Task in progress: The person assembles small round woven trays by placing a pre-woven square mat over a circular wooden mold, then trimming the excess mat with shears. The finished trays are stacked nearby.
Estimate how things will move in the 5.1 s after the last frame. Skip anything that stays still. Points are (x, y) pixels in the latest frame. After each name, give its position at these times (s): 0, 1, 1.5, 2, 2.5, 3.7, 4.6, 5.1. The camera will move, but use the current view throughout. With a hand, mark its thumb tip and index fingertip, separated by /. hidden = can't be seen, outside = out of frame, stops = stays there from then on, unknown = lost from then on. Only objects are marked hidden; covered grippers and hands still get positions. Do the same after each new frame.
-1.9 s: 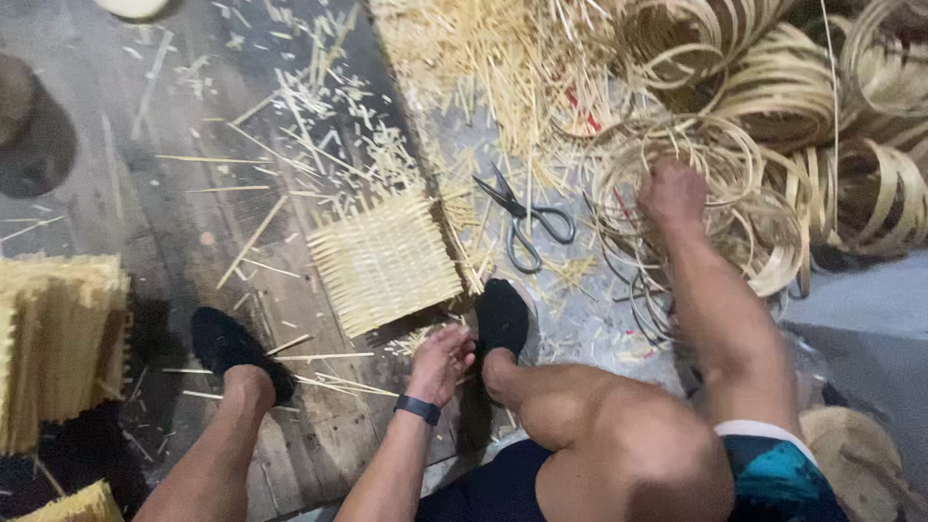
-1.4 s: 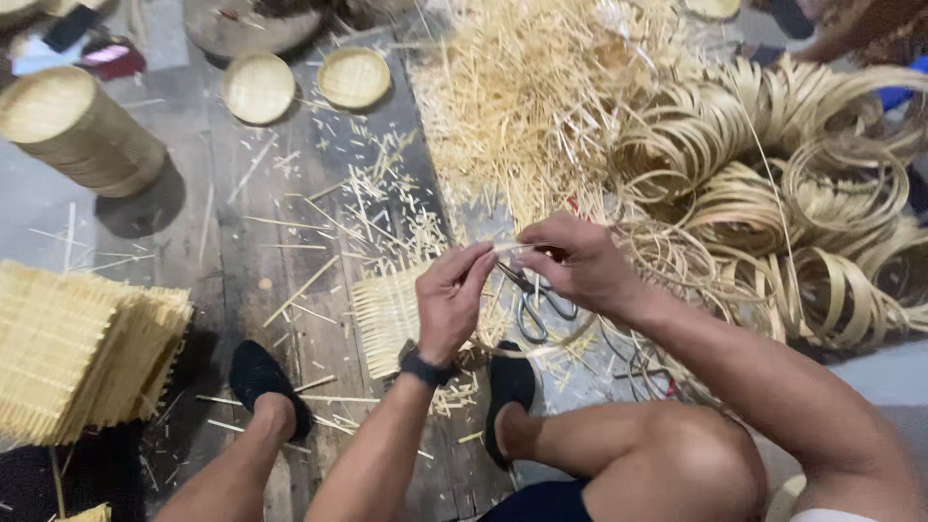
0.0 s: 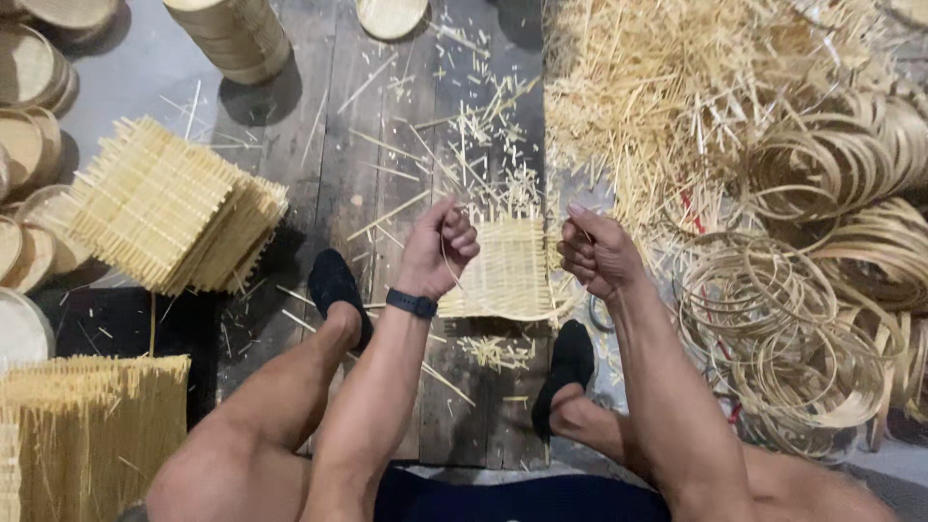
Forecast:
thin bamboo hoop: (513, 261) (482, 254) (476, 265) (481, 263) (483, 264) (491, 254) (488, 278) (494, 277)
woven bamboo mat: (496, 267) (496, 267) (476, 263) (480, 261) (481, 261) (494, 250) (494, 274) (499, 269)
left hand: (450, 196)/(447, 223) (426, 226)/(433, 236) (433, 269)/(427, 262) (438, 270)/(431, 262) (440, 270)/(433, 263) (476, 215)/(476, 213) (477, 227)/(474, 221) (479, 232)/(479, 230)
right hand: (580, 205)/(571, 233) (533, 228)/(533, 233) (518, 256)/(524, 249) (522, 254)/(528, 248) (523, 257)/(529, 252) (460, 307)/(463, 262) (484, 319)/(481, 309) (457, 326)/(468, 279)

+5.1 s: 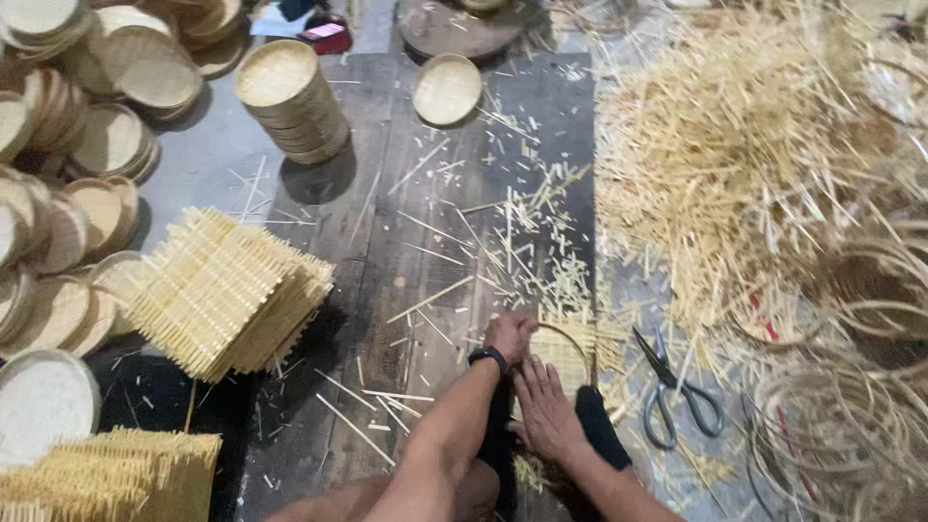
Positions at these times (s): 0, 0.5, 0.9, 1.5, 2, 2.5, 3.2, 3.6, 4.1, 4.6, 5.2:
thin bamboo hoop: (548, 373) (551, 367) (546, 378) (543, 387) (553, 384) (543, 367) (534, 420) (551, 423) (551, 399) (528, 388) (528, 393)
woven bamboo mat: (554, 365) (558, 358) (546, 384) (543, 392) (552, 387) (542, 364) (537, 416) (552, 423) (555, 397) (535, 388) (532, 393)
round wooden mold: hidden hidden hidden hidden hidden hidden (532, 415) (552, 420) (551, 399) (528, 388) (529, 395)
metal shears: (671, 383) (671, 383) (671, 383) (671, 383) (671, 383) (671, 383) (671, 383) (671, 383) (671, 383) (636, 429) (602, 404)
left hand: (534, 322)/(533, 320) (538, 321)/(536, 320) (536, 325)/(534, 325) (532, 327)/(526, 321) (514, 346)/(510, 365) (521, 347)/(513, 339) (495, 460)/(510, 446) (483, 404)/(486, 395) (540, 409)/(514, 369) (551, 417)/(517, 360) (550, 425)/(527, 364)
right hand: (508, 424)/(522, 374) (514, 412)/(519, 379) (544, 351)/(546, 333) (540, 321)/(538, 322) (518, 328)/(537, 338) (696, 362)/(706, 362) (572, 435)/(586, 390) (530, 441)/(528, 385) (608, 390)/(615, 362) (638, 469)/(643, 460) (602, 421)/(625, 413)

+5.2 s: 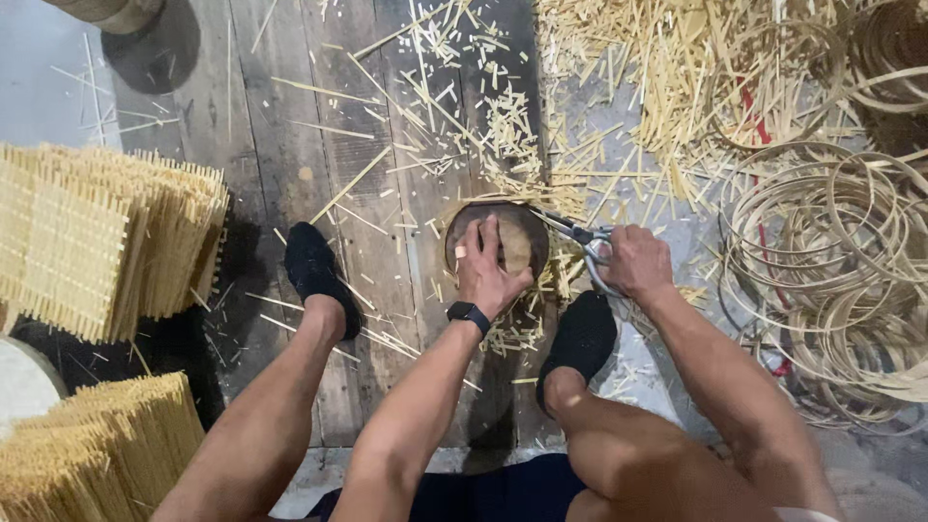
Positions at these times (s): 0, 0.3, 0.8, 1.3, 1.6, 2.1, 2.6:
metal shears: (586, 238) (593, 233) (587, 231) (582, 227) (575, 229) (562, 225) (546, 226)
left hand: (525, 275)/(490, 216) (523, 286)/(504, 218) (525, 278)/(487, 217) (509, 295)/(512, 225) (516, 279)/(478, 220) (496, 292)/(501, 224) (506, 285)/(485, 220)
right hand: (586, 256)/(615, 241) (599, 251)/(626, 246) (597, 250)/(623, 234) (590, 252)/(618, 236) (592, 243)/(610, 228) (578, 245)/(604, 229) (568, 241)/(592, 224)

